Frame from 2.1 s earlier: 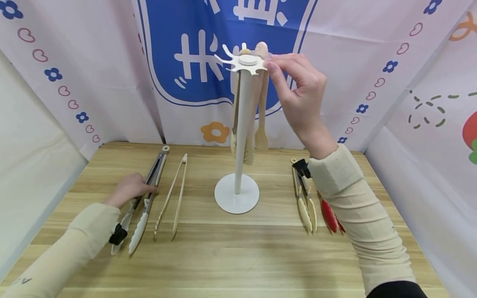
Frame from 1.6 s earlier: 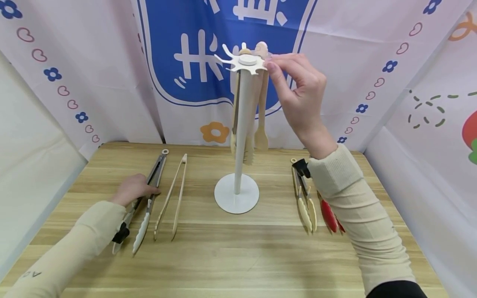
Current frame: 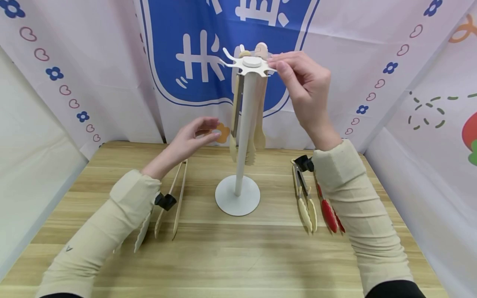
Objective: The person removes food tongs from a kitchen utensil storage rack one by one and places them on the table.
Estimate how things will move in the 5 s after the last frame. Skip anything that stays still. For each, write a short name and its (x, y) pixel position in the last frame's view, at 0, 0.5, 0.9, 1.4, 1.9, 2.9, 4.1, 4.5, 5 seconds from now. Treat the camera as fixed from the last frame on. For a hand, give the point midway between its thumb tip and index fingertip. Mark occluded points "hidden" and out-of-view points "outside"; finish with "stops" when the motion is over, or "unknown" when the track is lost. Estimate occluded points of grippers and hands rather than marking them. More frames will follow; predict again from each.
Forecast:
short steel tongs with pale yellow grips and tips: (237, 108) (237, 108) (237, 108) (237, 110) (231, 111) (231, 112) (221, 107) (215, 104) (205, 113)
left hand: (212, 128) (220, 123) (224, 125) (229, 124) (230, 126) (226, 124) (218, 118) (211, 115) (202, 122)
right hand: (269, 64) (274, 64) (277, 61) (278, 56) (276, 54) (269, 61) stops

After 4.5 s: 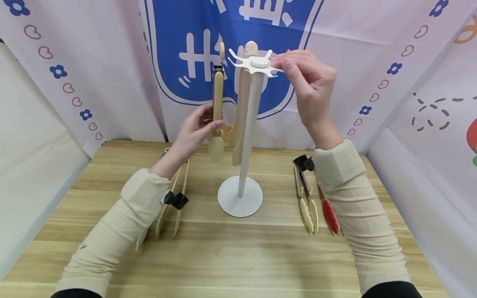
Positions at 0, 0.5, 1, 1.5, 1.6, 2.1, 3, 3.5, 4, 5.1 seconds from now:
short steel tongs with pale yellow grips and tips: (218, 104) (208, 113) (200, 122) (192, 131) (190, 132) (179, 138) (151, 141) (139, 143) (130, 152) (128, 172)
left hand: (214, 115) (205, 122) (196, 130) (188, 138) (186, 139) (175, 142) (148, 142) (134, 143) (128, 148) (128, 172)

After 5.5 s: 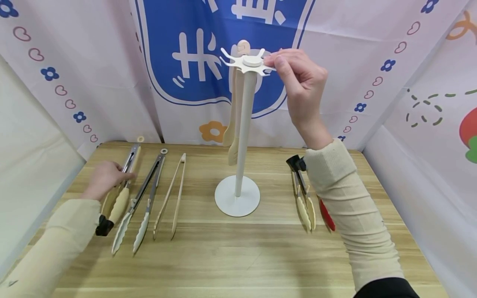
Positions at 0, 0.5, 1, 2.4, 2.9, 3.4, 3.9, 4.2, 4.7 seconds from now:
left hand: (125, 179) (125, 181) (129, 180) (130, 181) (128, 176) (150, 160) (171, 152) (182, 147) (196, 134)

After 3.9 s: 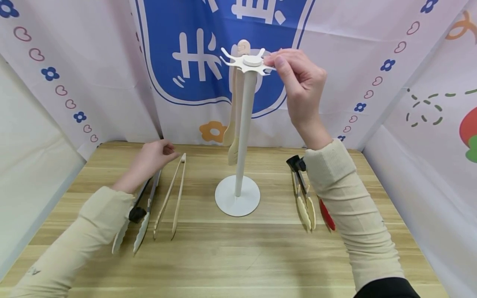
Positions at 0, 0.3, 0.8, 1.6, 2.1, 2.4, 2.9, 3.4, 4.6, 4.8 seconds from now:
left hand: (171, 152) (182, 147) (196, 134) (215, 122) (223, 116) (227, 114) (232, 114) (233, 113) (230, 106) (229, 105)

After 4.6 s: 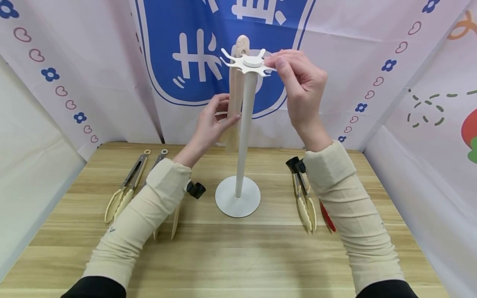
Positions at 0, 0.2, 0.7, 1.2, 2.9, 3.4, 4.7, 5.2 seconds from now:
beige plastic tongs with slotted tips: (236, 96) (235, 95) (230, 91) (225, 87) (190, 107) (179, 114) (140, 125) (122, 129)
left hand: (230, 107) (229, 105) (223, 100) (218, 95) (186, 114) (176, 121) (137, 129) (118, 131)

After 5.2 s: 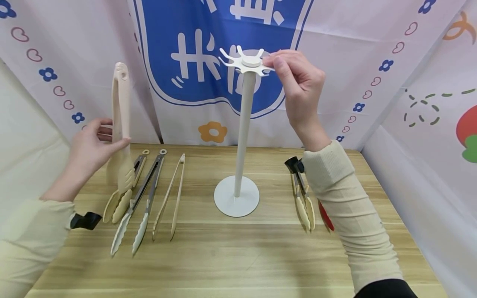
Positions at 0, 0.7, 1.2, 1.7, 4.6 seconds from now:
beige plastic tongs with slotted tips: (121, 129) (104, 144) (100, 156) (96, 165) (111, 182)
left hand: (117, 131) (101, 140) (96, 151) (93, 160) (106, 190)

